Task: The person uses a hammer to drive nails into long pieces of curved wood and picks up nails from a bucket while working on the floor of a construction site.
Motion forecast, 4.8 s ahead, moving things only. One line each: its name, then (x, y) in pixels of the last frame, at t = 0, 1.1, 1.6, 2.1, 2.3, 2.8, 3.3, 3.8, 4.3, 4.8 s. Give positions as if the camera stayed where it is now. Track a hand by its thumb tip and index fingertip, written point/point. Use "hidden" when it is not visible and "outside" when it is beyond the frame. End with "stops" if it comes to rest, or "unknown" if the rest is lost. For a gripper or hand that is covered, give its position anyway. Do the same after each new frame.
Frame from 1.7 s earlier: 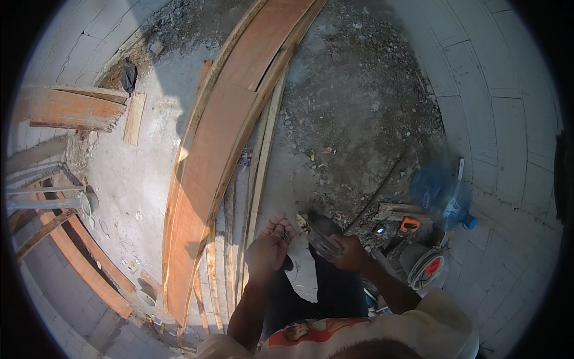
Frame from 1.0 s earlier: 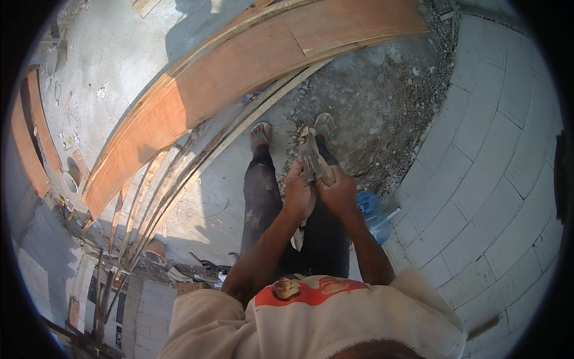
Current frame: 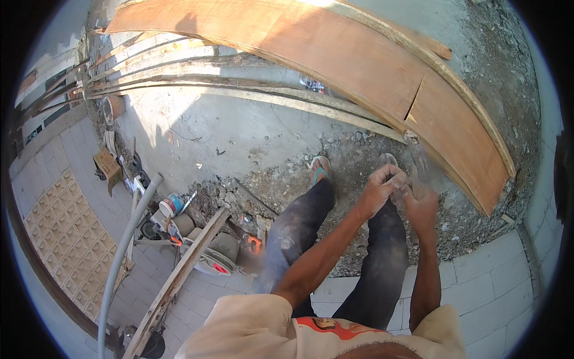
claw hammer with wooden handle: (416, 162) (433, 161) (429, 150) (431, 155) (435, 168) (416, 206) (412, 204) (412, 204) (412, 204) (427, 170)
long plywood panel with timber edging: (345, 56) (345, 56) (345, 56) (345, 56) (345, 56) (388, 73) (387, 70) (393, 76) (394, 88) (397, 104)
handful of small nails: (391, 178) (388, 101) (388, 97) (388, 94) (387, 92) hidden hidden hidden hidden hidden
left hand: (398, 172)/(401, 175) (394, 104)/(392, 104) (396, 106)/(395, 103) (393, 105)/(391, 103) (399, 97)/(394, 96) (407, 40)/(401, 31) (415, 38)/(407, 25) (415, 38)/(414, 30) (416, 43)/(411, 25) (409, 44)/(410, 35)
right hand: (404, 185)/(406, 184) (424, 158)/(434, 139) (426, 144)/(434, 124) (418, 148)/(428, 127) (415, 169)/(426, 152) (400, 212)/(400, 213) (381, 155)/(383, 155) (407, 142)/(410, 141) (400, 139)/(402, 140) (414, 185)/(422, 177)

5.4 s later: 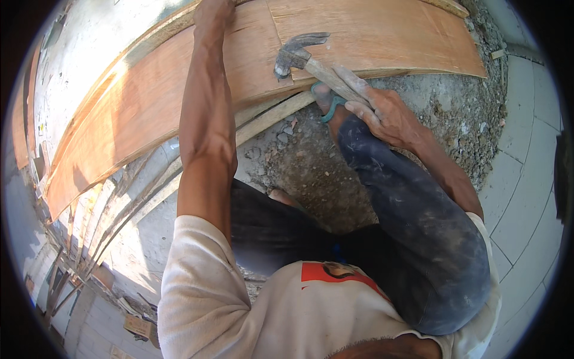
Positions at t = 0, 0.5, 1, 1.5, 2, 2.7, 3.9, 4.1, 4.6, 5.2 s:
claw hammer with wooden handle: (321, 72) (323, 56) (366, 41) (383, 35) (369, 3) (324, 38) (346, 68) (348, 68) (350, 66) (431, 62)
handful of small nails: hidden hidden hidden hidden hidden (293, 103) (263, 46) (273, 54) hidden hidden
left hand: (225, 4)/outside (228, 4)/outside (219, 9)/(214, 1) (228, 1)/outside outside/(314, 40) (314, 64)/(324, 107) (285, 46)/(285, 44) (297, 58)/(297, 56) (296, 63)/(297, 61) (293, 68)/(294, 68)
right hand: (357, 107)/(347, 64) (362, 99)/(351, 55) (355, 95)/(350, 37) (359, 73)/(363, 55) (335, 42)/(347, 29) (309, 93)/(319, 68) (357, 96)/(367, 70) (356, 96)/(368, 73) (358, 95)/(366, 69) (419, 87)/(427, 65)

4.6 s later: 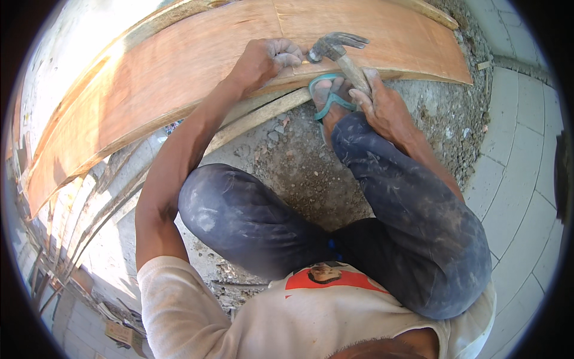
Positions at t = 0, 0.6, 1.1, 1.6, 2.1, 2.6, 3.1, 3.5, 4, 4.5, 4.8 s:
claw hammer with wooden handle: (350, 66) (426, 68) (441, 60) (432, 29) (443, 30) (360, 48) (347, 70) (346, 70) (360, 53) (346, 71) (477, 50)
left hand: (298, 60)/(298, 59) (294, 65)/(295, 65) (291, 62)/(291, 65) (294, 60)/(295, 62) (297, 57)/(297, 61) (296, 57)/(296, 62) (297, 59)/(296, 59) (297, 60)/(295, 58) (291, 55)/(294, 50) (276, 53)/(288, 36) (271, 53)/(279, 34)
right hand: (356, 94)/(364, 71) (415, 90)/(421, 70) (431, 83)/(449, 69) (433, 58)/(447, 44) (438, 57)/(448, 40) (385, 113)/(391, 72) (391, 132)/(387, 90) (389, 130)/(387, 88) (398, 120)/(407, 75) (396, 121)/(401, 77) (428, 107)/(443, 57)

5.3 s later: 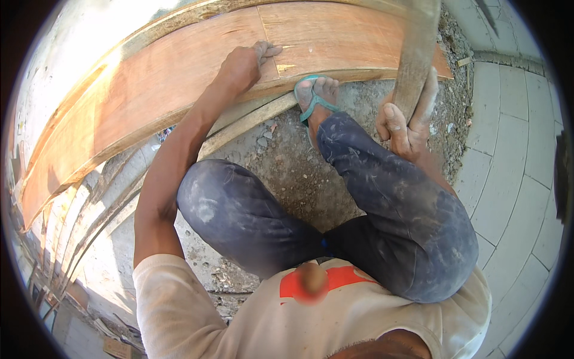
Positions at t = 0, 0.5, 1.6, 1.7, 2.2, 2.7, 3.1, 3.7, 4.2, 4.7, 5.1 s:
claw hammer with wooden handle: (418, 45) (317, 80) (324, 57) (332, 60) (343, 18) outside (289, 59) (239, 48) (225, 36) (209, 54) (220, 79)
handful of small nails: hidden hidden (314, 131) (322, 129) (279, 73) (171, 94) hidden hidden hidden hidden hidden
left hand: (255, 63)/(267, 43) (257, 53)/(258, 40) (314, 73)/(350, 97) (328, 80)/(346, 104) (295, 75)/(299, 70) (183, 84)/(185, 85) (184, 97)/(185, 99) (181, 102)/(180, 104) (178, 101)/(175, 105) (157, 104)/(172, 115) (163, 99)/(174, 112)
right hand: (375, 113)/(386, 70) (358, 124)/(355, 88) (333, 137)/(345, 97) (335, 135)/(344, 97) (308, 80)/(319, 62) (288, 31)/(282, 28) (313, 96)/(309, 89) (286, 77)/(267, 44) (275, 58)/(255, 27) (265, 64)/(245, 40) (268, 82)/(248, 60)

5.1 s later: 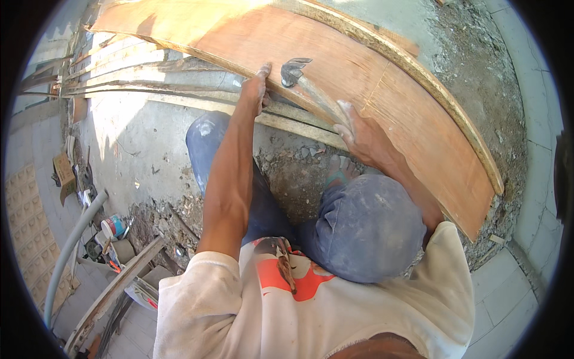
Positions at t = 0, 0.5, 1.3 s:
claw hammer with wooden handle: (316, 93) (309, 101) (320, 67)
left hand: (271, 63)/(270, 79) (263, 63)/(265, 78) (286, 74)/(315, 90)
right hand: (342, 126)/(344, 99) (336, 123)/(341, 96) (310, 117)/(324, 98)

